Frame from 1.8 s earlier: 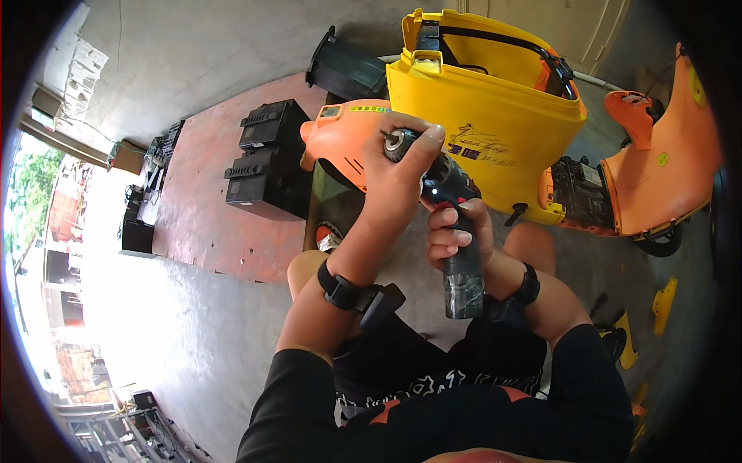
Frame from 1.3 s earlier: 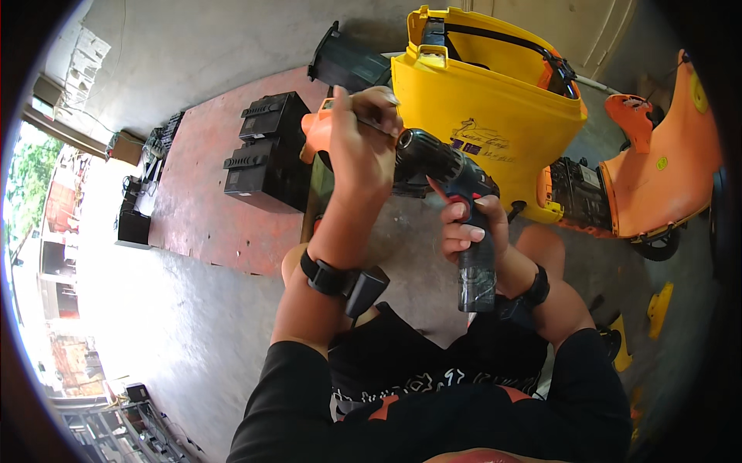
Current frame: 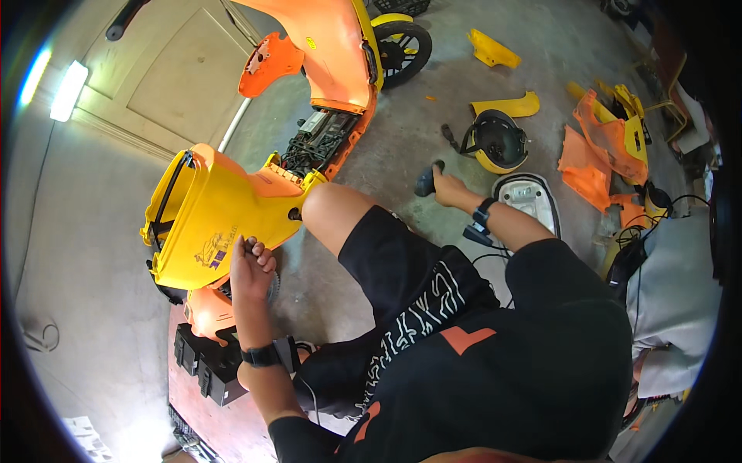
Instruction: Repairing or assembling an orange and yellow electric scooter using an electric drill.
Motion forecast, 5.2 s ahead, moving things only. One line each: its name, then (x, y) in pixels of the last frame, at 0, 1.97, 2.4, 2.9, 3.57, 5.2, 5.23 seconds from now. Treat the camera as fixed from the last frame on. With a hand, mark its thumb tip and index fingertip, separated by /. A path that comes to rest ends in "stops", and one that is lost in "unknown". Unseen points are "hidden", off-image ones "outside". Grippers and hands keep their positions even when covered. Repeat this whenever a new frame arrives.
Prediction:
blue cordless drill: (428, 181) (459, 215) (459, 215) (459, 215) (459, 215) (399, 160) (384, 162)
long metal driver bit: hidden hidden (445, 187) (460, 196) hidden hidden hidden
short metal driver bit: hidden hidden hidden (472, 189) (437, 191) hidden hidden
left hand: (243, 237)/(252, 244) (273, 259)/(281, 246) (445, 189)/(448, 184) (463, 198)/(440, 178) (443, 191)/(440, 190) (264, 240)/(271, 231) (258, 243)/(266, 235)
right hand: (442, 193)/(440, 168) (500, 210)/(503, 208) (500, 188)/(500, 190) (465, 190)/(466, 198) (505, 195)/(508, 202) (418, 169)/(408, 159) (407, 172)/(393, 160)

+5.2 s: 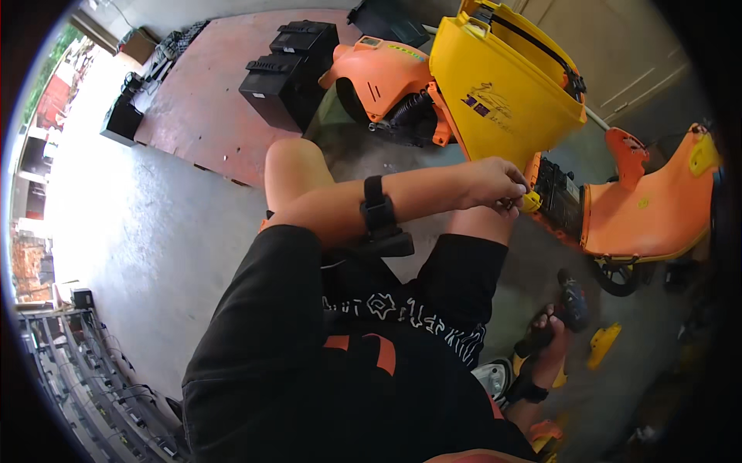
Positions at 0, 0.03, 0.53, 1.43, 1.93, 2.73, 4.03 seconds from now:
blue cordless drill: (566, 310) (573, 306) (415, 89) (440, 86) (471, 89) (471, 88) (463, 91)
short metal driver bit: hidden hidden (415, 37) (377, 42) hidden hidden hidden
left hand: (525, 190)/(526, 192) (520, 181)/(521, 184) (395, 21)/(406, 24) (357, 28)/(365, 25) (421, 23)/(434, 24) (420, 31)/(439, 39) (434, 31)/(445, 45)
right hand: (552, 320)/(554, 304) (557, 318)/(560, 297) (497, 149)/(477, 104) (463, 139)/(433, 91) (486, 141)/(467, 91) (481, 129)/(464, 97) (471, 138)/(457, 102)

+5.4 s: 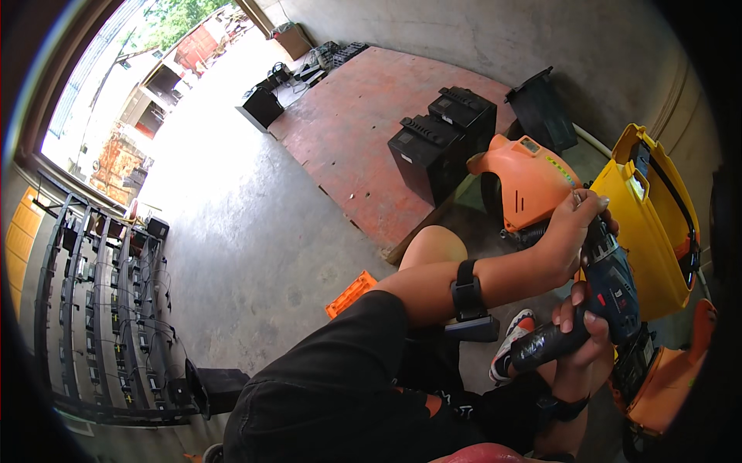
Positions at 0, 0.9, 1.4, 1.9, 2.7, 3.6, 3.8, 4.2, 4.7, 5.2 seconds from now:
blue cordless drill: (605, 295) (599, 298) (584, 298) (576, 297) (477, 268) (481, 260) (480, 263) (487, 259) stops
left hand: (602, 196)/(599, 206) (592, 183)/(595, 206) (552, 167)/(569, 195) (548, 163)/(568, 191) (490, 258)/(477, 267) (494, 247)/(483, 266) (498, 248)/(481, 266) (504, 245)/(486, 263) stops
right hand: (593, 316)/(586, 279) (580, 319)/(580, 282) (564, 322)/(566, 283) (554, 319)/(558, 274) (479, 291)/(495, 265) (480, 285)/(499, 253) (480, 285)/(497, 255) (483, 280)/(501, 249) stops

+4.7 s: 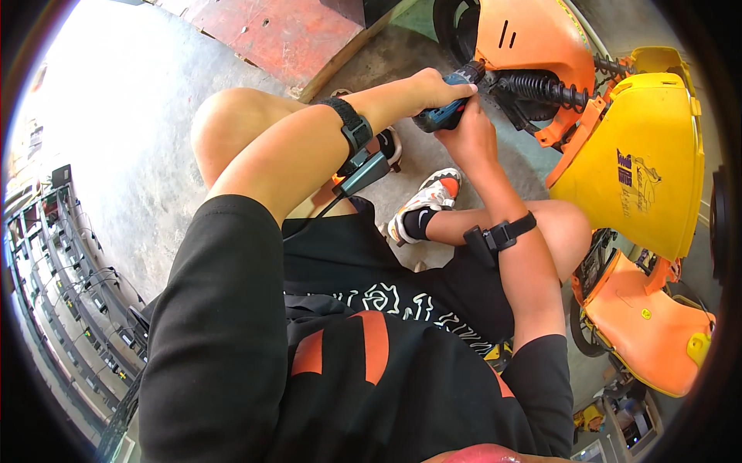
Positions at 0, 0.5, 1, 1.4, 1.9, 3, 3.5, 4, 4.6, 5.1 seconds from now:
blue cordless drill: (448, 104) (449, 104) (450, 104) (449, 103) (447, 103) (427, 96) (423, 98) (426, 97) (417, 104) (540, 142)
left hand: (476, 91)/(443, 102) (475, 91)/(444, 102) (476, 91)/(442, 100) (476, 92)/(442, 94) (475, 95)/(440, 97) (476, 61)/(472, 68) (466, 54)/(468, 63) (471, 50)/(472, 61) (458, 40)/(457, 48) (605, 20)/(623, 41)
right hand: (441, 128)/(472, 91) (442, 130)/(471, 94) (442, 129)/(469, 93) (435, 124)/(468, 88) (434, 124)/(463, 92) (432, 134)/(460, 96) (439, 133)/(461, 99) (440, 138)/(460, 103) (429, 140)/(445, 98) (515, 169)/(583, 145)

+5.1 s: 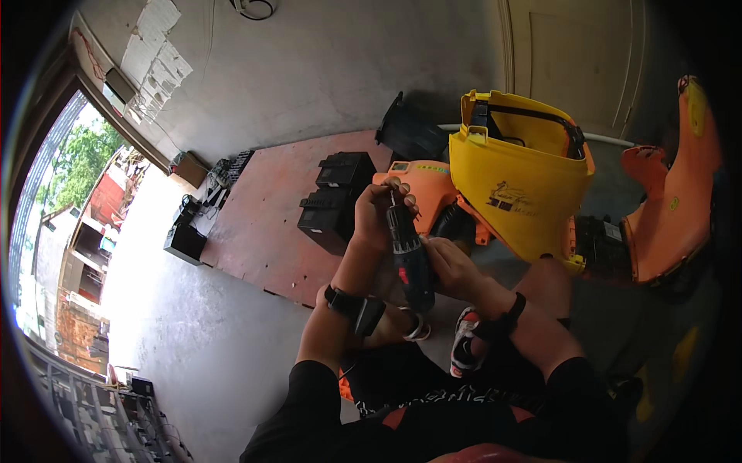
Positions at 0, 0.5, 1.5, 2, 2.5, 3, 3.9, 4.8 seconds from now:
blue cordless drill: (409, 255) (509, 214) (500, 208) (504, 211) (499, 215) (496, 216) (497, 208) (497, 224)
short metal driver bit: (393, 198) (436, 162) hidden hidden (442, 170) (442, 170) (443, 167) hidden
left hand: (388, 189)/(396, 188) (429, 181)/(445, 187) (439, 155)/(464, 147) (440, 157)/(465, 147) (483, 178)/(484, 168) (480, 180)/(482, 172) (466, 161)/(475, 164) (462, 168)/(473, 174)
right hand: (425, 272)/(424, 238) (531, 231)/(483, 207) (519, 216)/(474, 204) (525, 221)/(478, 205) (519, 221)/(476, 212) (516, 222)/(473, 214) (518, 221)/(484, 213) (492, 244)/(475, 221)

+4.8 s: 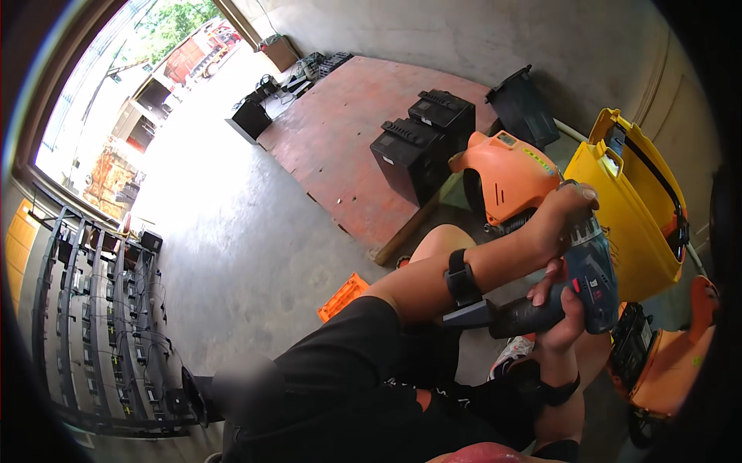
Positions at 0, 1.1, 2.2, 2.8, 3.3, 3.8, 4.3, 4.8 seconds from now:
blue cordless drill: (586, 275) (584, 279) (573, 292) (572, 304) (549, 305) (607, 332) (652, 394) hidden
left hand: (587, 191)/(592, 204) (582, 190)/(590, 207) (581, 195)/(585, 210) (578, 212)/(584, 227) (566, 215)/(571, 231) (555, 266)/(554, 280) (597, 332)/(593, 337) (591, 444)/(582, 446)
right hand: (570, 293)/(566, 254) (569, 293)/(566, 261) (558, 299)/(547, 276) (565, 316)/(555, 296) (527, 317)/(535, 299) (602, 327)/(597, 312) (648, 403)/(656, 377) unknown

